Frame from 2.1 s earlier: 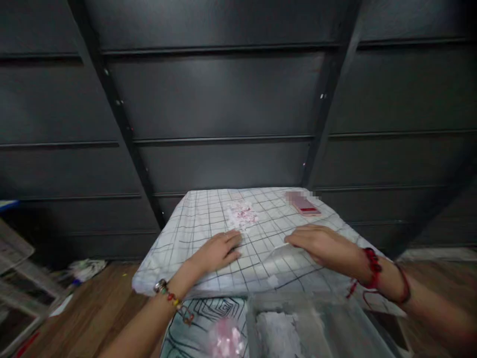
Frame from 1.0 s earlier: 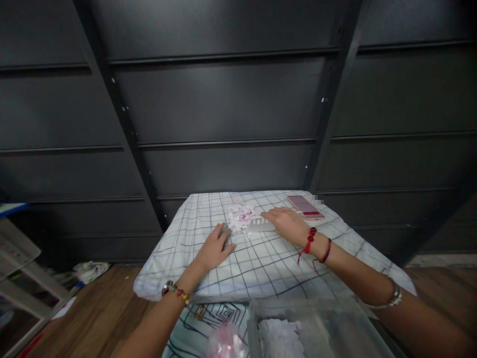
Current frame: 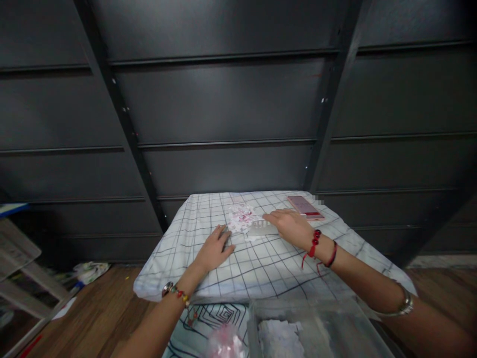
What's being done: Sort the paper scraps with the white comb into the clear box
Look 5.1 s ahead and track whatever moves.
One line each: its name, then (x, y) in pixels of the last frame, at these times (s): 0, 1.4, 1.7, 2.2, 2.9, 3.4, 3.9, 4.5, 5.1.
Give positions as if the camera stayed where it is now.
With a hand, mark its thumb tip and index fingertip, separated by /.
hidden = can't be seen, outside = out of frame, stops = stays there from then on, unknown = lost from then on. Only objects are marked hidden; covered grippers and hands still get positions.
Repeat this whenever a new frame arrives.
white translucent comb: (268, 227) (270, 228) (264, 224) (276, 227) (285, 231) (286, 246) (289, 245) (277, 255) (285, 250)
small clump of white paper scraps: (253, 238) (255, 241) (255, 238) (258, 243) (260, 245) (265, 249) (268, 257) (265, 268) (269, 262)
left hand: (233, 246)/(231, 234) (233, 246)/(231, 234) (232, 247)/(231, 234) (232, 246)/(232, 235) (232, 246)/(232, 235) (232, 246)/(232, 236) (232, 247)/(232, 236) (233, 272)/(241, 254) (233, 271)/(241, 253)
right hand: (279, 222)/(265, 221) (282, 222)/(268, 222) (269, 218)/(259, 220) (289, 222)/(273, 222) (303, 226)/(283, 223) (299, 242)/(280, 242) (312, 245)/(288, 239) (296, 248)/(273, 244) (306, 246)/(283, 243)

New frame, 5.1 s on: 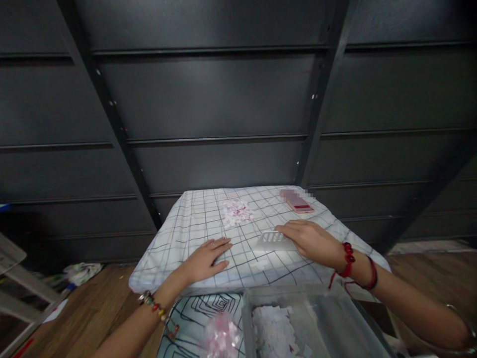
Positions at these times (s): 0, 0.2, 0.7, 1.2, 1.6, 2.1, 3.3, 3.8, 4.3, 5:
white translucent comb: (276, 241) (276, 252) (282, 266) (271, 218) (262, 206) (268, 212) (262, 223) (260, 226) (259, 224) (255, 232)
small clump of white paper scraps: (260, 253) (262, 262) (266, 284) hidden hidden hidden hidden hidden hidden hidden
left hand: (227, 263)/(234, 246) (227, 262)/(234, 245) (227, 263)/(234, 246) (227, 263)/(234, 247) (212, 225)/(211, 214) (206, 229)/(206, 222) stops
right hand: (294, 236)/(274, 234) (289, 245)/(273, 245) (297, 253)/(282, 259) (285, 212)/(271, 210) (273, 207)/(262, 202) (279, 213)/(270, 208) (273, 219)/(262, 214) (269, 221)/(258, 217) (269, 219)/(260, 214) (268, 229)/(254, 228)

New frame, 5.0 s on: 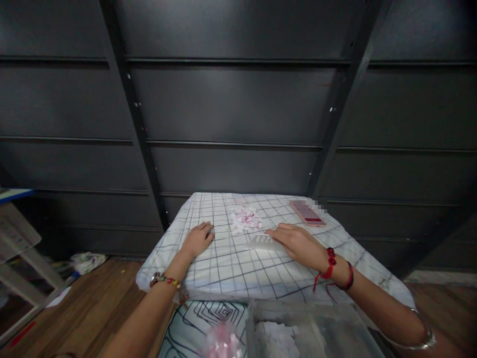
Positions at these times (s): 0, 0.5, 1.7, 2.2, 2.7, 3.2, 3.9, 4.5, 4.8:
white translucent comb: (267, 241) (278, 240) (245, 276) (258, 225) (253, 225) (253, 229) (259, 231) (268, 236) (269, 237)
small white paper scrap: hidden hidden hidden hidden hidden hidden (246, 238) (251, 246) (254, 255)
left hand: (213, 232)/(213, 225) (200, 254)/(203, 241) (196, 256)/(200, 244) (197, 256)/(200, 244) (197, 254)/(201, 245) (218, 238)/(217, 230) (214, 236)/(216, 230) stops
right hand: (281, 239)/(266, 237) (294, 239)/(276, 232) (263, 271)/(244, 265) (269, 222)/(257, 216) (267, 224)/(253, 219) (269, 228)/(254, 223) (275, 229)/(261, 227) (285, 229)/(269, 231) (285, 232)/(270, 234)

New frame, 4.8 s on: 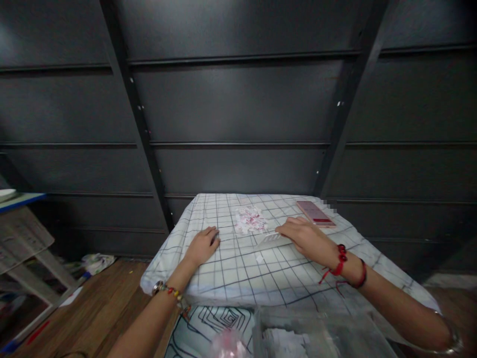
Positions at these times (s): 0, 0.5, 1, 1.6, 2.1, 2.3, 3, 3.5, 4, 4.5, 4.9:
white translucent comb: (276, 240) (289, 261) (304, 287) (278, 229) (256, 221) (257, 224) (262, 224) (264, 223) (263, 222) (261, 221) (268, 219)
small white paper scrap: (260, 259) (280, 278) hidden hidden hidden hidden hidden hidden hidden hidden hidden
left hand: (218, 238)/(219, 231) (221, 240)/(224, 236) (233, 286)/(239, 263) (229, 255)/(238, 246) (224, 232)/(221, 225) stops
right hand: (293, 234)/(277, 236) (308, 252)/(295, 256) (321, 272)/(308, 282) (290, 224)/(280, 223) (263, 218)/(252, 214) (265, 220)/(252, 214) (274, 220)/(261, 216) (276, 220)/(263, 214) (274, 218)/(263, 212) (268, 217)/(258, 213) (277, 216)/(267, 212)

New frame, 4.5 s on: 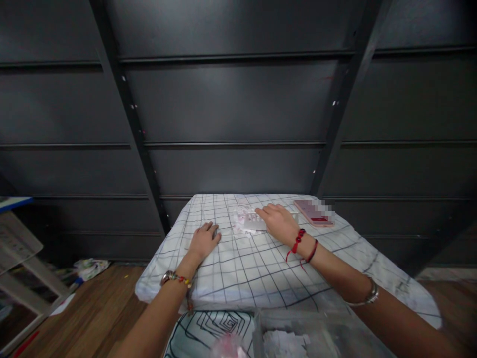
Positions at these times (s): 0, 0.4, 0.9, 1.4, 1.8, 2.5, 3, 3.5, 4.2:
white translucent comb: (259, 222) (266, 220) (269, 223) (274, 224) (273, 226) (273, 230) (274, 226) (273, 223) (276, 228)
right hand: (267, 218)/(257, 214) (276, 217)/(266, 213) (278, 219)/(266, 216) (285, 222)/(271, 217) (286, 224)/(272, 220) (285, 226)/(272, 223) (285, 223)/(273, 220) (284, 221)/(271, 216) (289, 225)/(275, 221)

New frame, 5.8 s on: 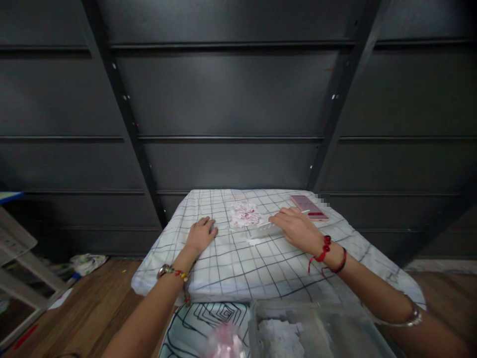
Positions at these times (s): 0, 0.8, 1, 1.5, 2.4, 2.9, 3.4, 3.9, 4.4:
white translucent comb: (267, 229) (275, 233) (276, 235) (278, 247) (291, 257) (298, 267) (304, 261) (298, 266) (294, 260)
small bunch of white paper scraps: (253, 242) (259, 246) (261, 251) (263, 257) (270, 272) (271, 274) (273, 273) (269, 269) (269, 262)
left hand: (215, 228)/(215, 221) (215, 228)/(215, 221) (216, 228)/(217, 223) (230, 274)/(234, 252) (230, 273)/(234, 251) (237, 276)/(245, 257) (241, 280)/(250, 262) (241, 280)/(250, 262) unknown
right hand: (284, 224)/(270, 225) (292, 231)/(277, 231) (296, 231)/(280, 229) (298, 240)/(281, 240) (311, 250)/(291, 251) (320, 257)/(307, 264) (330, 255)/(311, 260) (322, 257)/(304, 262) (313, 252)/(299, 254)

